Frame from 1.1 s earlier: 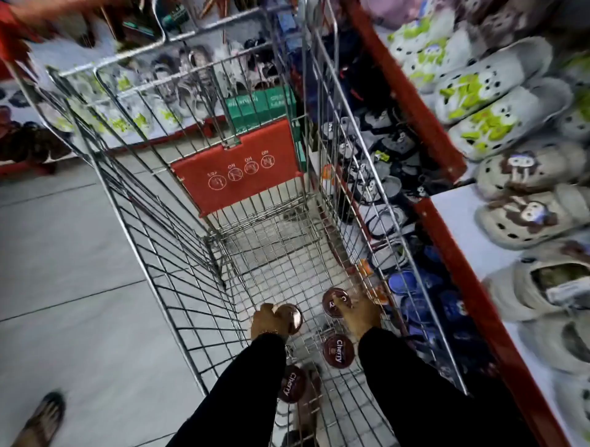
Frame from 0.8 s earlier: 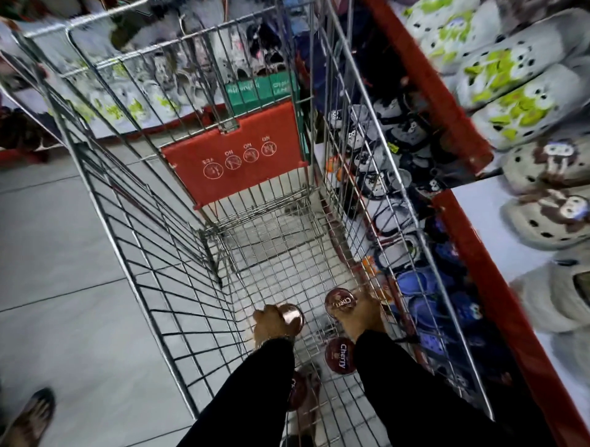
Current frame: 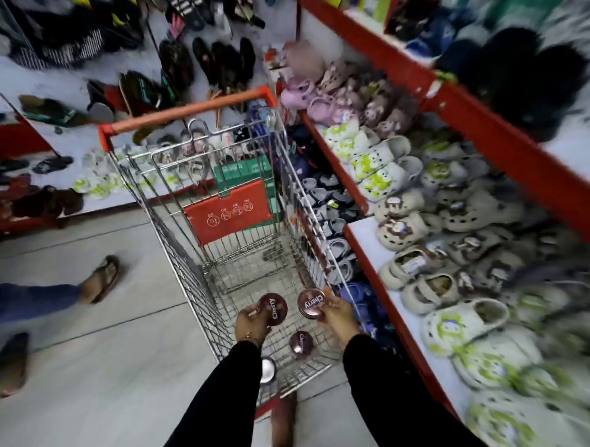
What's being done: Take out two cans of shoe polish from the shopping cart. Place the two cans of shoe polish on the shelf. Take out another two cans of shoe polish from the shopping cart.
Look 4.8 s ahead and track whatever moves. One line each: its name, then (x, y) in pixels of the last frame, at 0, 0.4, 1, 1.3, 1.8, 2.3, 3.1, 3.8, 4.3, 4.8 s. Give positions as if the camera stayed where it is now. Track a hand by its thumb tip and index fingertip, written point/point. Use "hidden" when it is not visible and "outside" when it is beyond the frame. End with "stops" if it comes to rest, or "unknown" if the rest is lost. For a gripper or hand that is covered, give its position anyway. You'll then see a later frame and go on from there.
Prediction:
round maroon Cherry shoe polish tin: (272, 309) (352, 298) outside outside outside outside outside stops
round maroon Cherry shoe polish tin: (313, 303) (424, 298) outside outside outside outside outside stops
round maroon Cherry shoe polish tin: (301, 343) (301, 343) (301, 343) (301, 343) (301, 343) (301, 343) (301, 343) (301, 343) (297, 339) (297, 328)
round maroon Cherry shoe polish tin: (265, 371) (265, 371) (265, 371) (265, 371) (265, 371) (265, 371) (265, 371) (265, 371) (266, 361) (266, 351)
left hand: (272, 309)/(262, 309) (357, 302)/(349, 293) outside outside outside outside (578, 256)/(555, 247) (278, 334)/(273, 328) (275, 361)/(273, 349) (271, 349)/(267, 347)
right hand: (322, 310)/(319, 300) (464, 318)/(459, 305) outside unknown

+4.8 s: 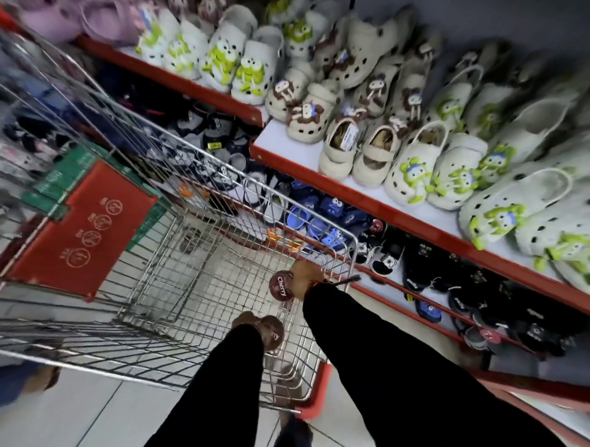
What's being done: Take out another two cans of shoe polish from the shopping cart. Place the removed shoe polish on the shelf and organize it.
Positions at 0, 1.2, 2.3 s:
round maroon Cherry shoe polish tin: (282, 286) outside outside
round maroon Cherry shoe polish tin: (269, 332) outside outside
left hand: (272, 326)/(266, 327) outside outside

